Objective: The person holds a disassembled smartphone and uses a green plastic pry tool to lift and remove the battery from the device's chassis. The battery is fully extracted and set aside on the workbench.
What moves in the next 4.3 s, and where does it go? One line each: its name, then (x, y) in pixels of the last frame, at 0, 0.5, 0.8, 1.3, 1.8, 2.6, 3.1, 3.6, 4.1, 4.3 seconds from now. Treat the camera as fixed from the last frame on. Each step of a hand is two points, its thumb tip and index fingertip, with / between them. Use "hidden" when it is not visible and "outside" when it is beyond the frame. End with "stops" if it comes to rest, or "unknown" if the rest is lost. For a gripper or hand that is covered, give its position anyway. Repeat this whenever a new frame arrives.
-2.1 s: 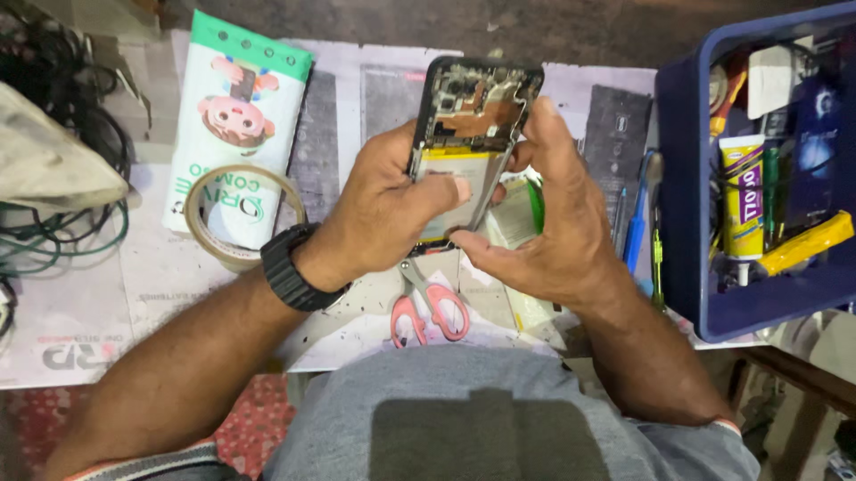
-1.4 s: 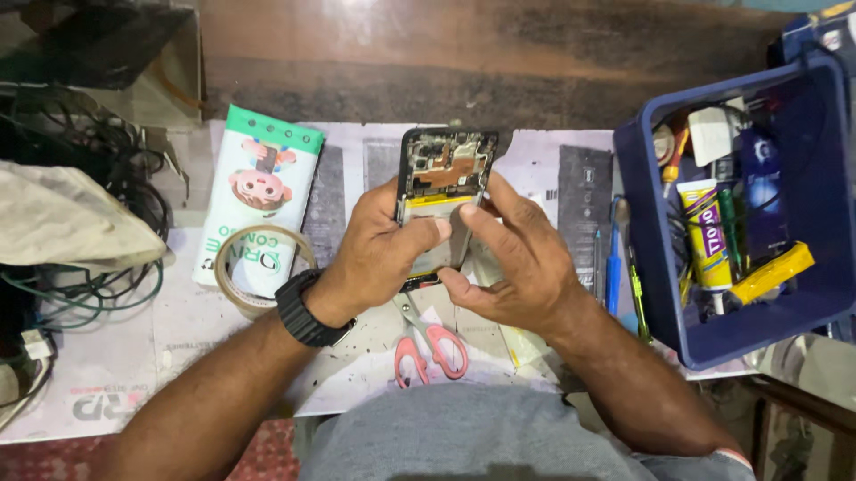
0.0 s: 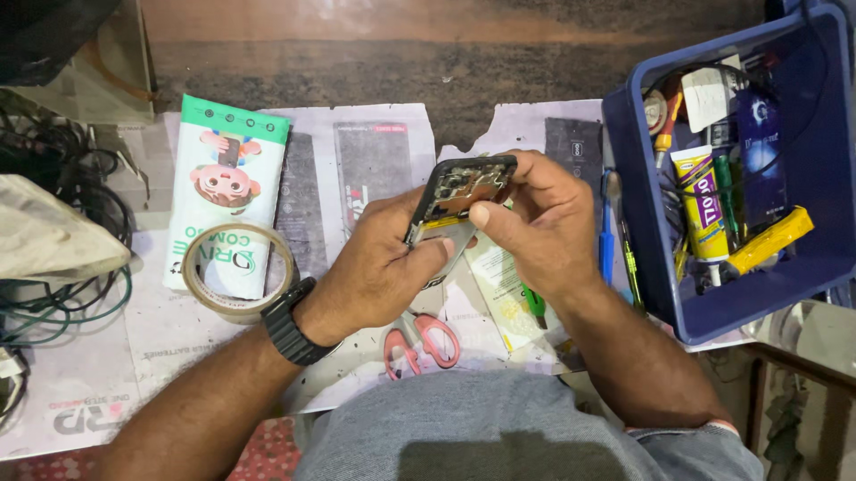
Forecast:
left hand: (441, 246)/(480, 190) (443, 245)/(479, 186) (444, 244)/(477, 186) (446, 239)/(465, 183) (447, 217)/(454, 186) (446, 223)/(443, 200) (447, 228)/(446, 206) (448, 227)/(445, 207) (439, 223)/(436, 197) (438, 224)/(437, 196)
right hand: (477, 213)/(479, 182) (473, 211)/(501, 149) (472, 208)/(501, 143) (470, 207)/(502, 145) (462, 215)/(488, 152) (460, 225)/(484, 168) (460, 231)/(486, 172) (459, 228)/(485, 170) (468, 213)/(503, 152) (469, 217)/(501, 156)

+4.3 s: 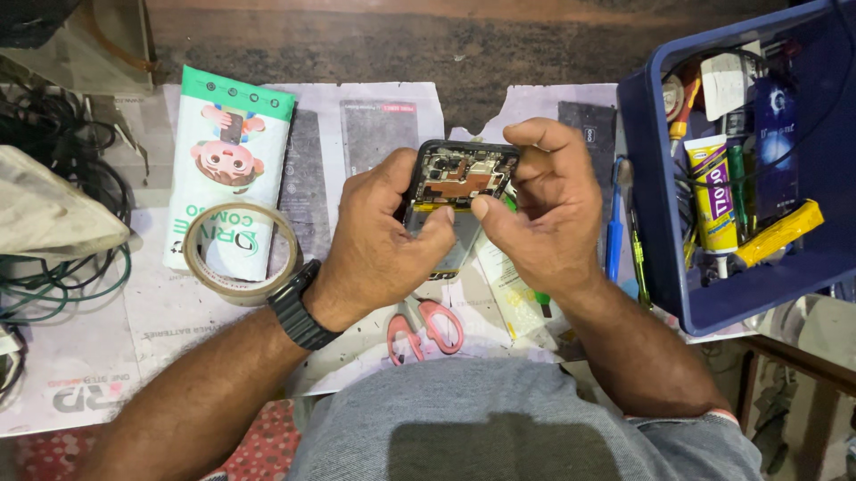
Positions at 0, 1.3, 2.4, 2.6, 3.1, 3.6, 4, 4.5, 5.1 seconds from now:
opened black smartphone with exposed battery: (452, 211) (459, 215) (471, 184) (472, 187) (475, 191) (476, 193) (476, 196) (462, 185) (462, 192)
left hand: (444, 209)/(445, 180) (450, 217)/(445, 190) (449, 230)/(469, 174) (447, 230)/(472, 167) (451, 234)/(479, 172) (455, 235)/(477, 181) (459, 237)/(477, 185) (439, 230)/(467, 174) (430, 238)/(464, 189)
right hand: (476, 203)/(511, 140) (472, 211)/(495, 156) (499, 192)/(546, 152) (487, 194)/(520, 167) (492, 199)/(537, 167) (496, 198)/(541, 178) (499, 202)/(544, 179) (486, 211)/(527, 166) (485, 225)/(529, 181)

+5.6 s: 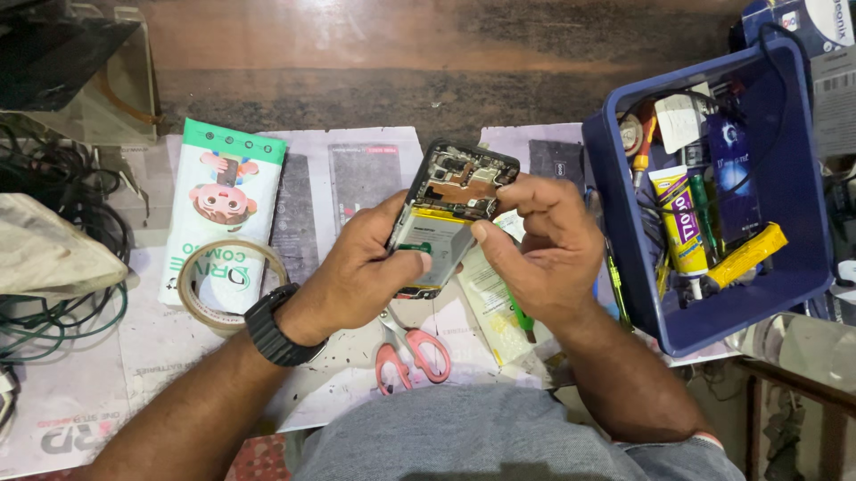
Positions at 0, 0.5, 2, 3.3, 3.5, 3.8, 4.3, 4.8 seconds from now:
opened black smartphone with exposed battery: (448, 219) (425, 191) (441, 208) (462, 229) (462, 228) (466, 228) (472, 232) (476, 232)
left hand: (416, 261)/(447, 210) (419, 226)/(428, 167) (426, 235)/(445, 187) (447, 257)/(461, 210) (447, 255)/(462, 215) (446, 258)/(459, 215) (456, 264)/(466, 220) (457, 265)/(465, 222)
right hand: (478, 231)/(508, 193) (440, 274)/(466, 200) (478, 217)/(522, 179) (490, 217)/(527, 171) stops

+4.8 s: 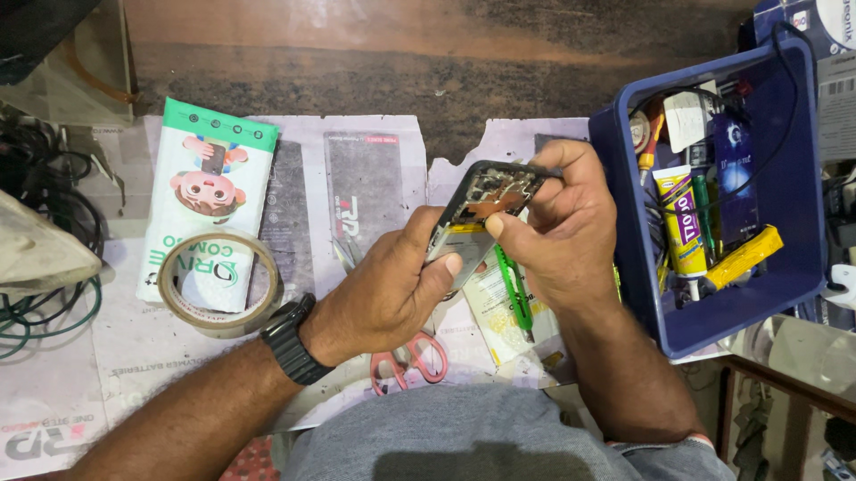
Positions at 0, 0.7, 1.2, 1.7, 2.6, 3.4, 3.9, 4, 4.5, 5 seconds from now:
opened black smartphone with exposed battery: (476, 228) (453, 219) (449, 213) (446, 225) (436, 236) (430, 241) (434, 241) (437, 239) (434, 228) (430, 231)
left hand: (456, 262)/(465, 217) (428, 240)/(460, 192) (428, 235)/(451, 192) (440, 236)/(439, 186) (429, 242)/(423, 215) (427, 247)/(431, 235) (432, 245)/(438, 235) (432, 245)/(436, 233) (432, 226)/(435, 202) (426, 229)/(424, 207)
right hand: (492, 216)/(532, 166) (513, 206)/(528, 148) (483, 223)/(519, 136) (481, 235)/(528, 157) (475, 254)/(522, 181) (471, 260)/(514, 192) (471, 260)/(516, 191) (472, 258)/(518, 194) (471, 238)/(508, 174) (470, 240)/(499, 186)

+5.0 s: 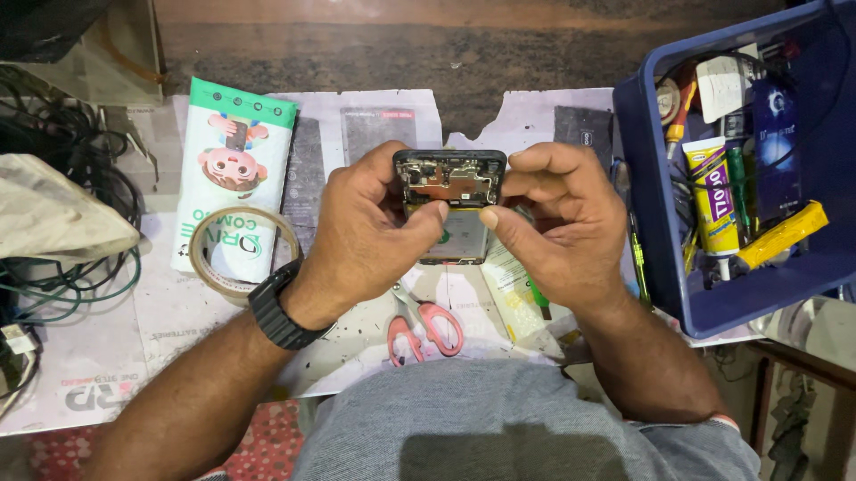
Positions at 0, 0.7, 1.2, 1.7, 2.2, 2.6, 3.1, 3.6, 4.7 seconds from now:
opened black smartphone with exposed battery: (448, 207) (450, 209) (450, 210) (451, 210) (453, 210) (454, 210) (458, 214) (467, 215) (487, 216)
left hand: (444, 205)/(442, 183) (443, 200)/(421, 167) (446, 203)/(420, 171) (450, 204)/(428, 171) (452, 204)/(430, 171) (455, 203)/(429, 174) (461, 208)/(435, 178) (467, 212)/(437, 182) (468, 216)/(455, 172)
right hand: (488, 217)/(519, 161) (487, 214)/(514, 165) (489, 215)/(511, 192) (489, 218)/(514, 195) (488, 218)/(500, 198) (487, 219)/(497, 195) (480, 217)/(503, 200) (488, 215)/(514, 202) (508, 211)/(548, 193)

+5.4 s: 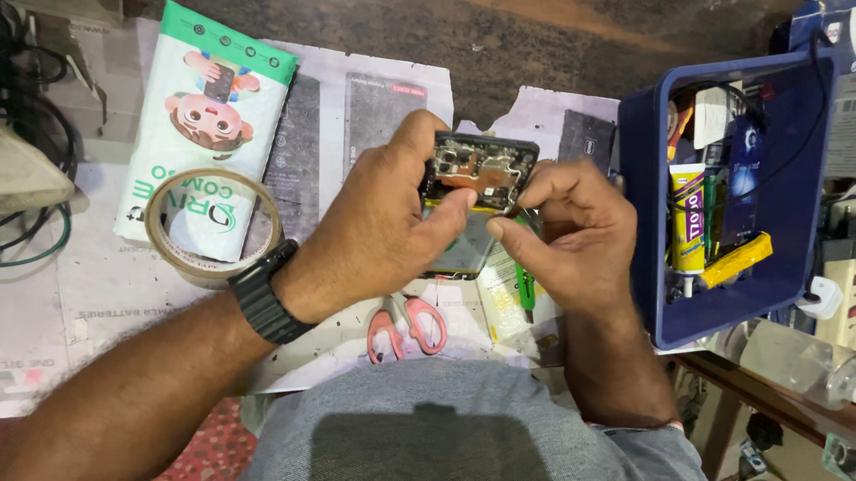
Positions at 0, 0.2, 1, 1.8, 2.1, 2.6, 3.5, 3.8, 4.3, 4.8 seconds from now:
left hand: (469, 193)/(449, 159) (463, 192)/(440, 163) (463, 192)/(438, 167) (462, 201)/(451, 169) (467, 201)/(455, 163) (473, 209)/(453, 160) (464, 212)/(449, 162) (466, 208)/(444, 159) stops
right hand: (496, 226)/(527, 205) (498, 223)/(523, 203) (498, 217)/(520, 196) (497, 207)/(534, 204) (499, 207)/(538, 202) (493, 204)/(535, 206) (487, 208)/(532, 206) (485, 208)/(529, 209) (479, 208)/(521, 207) (486, 215)/(534, 197)

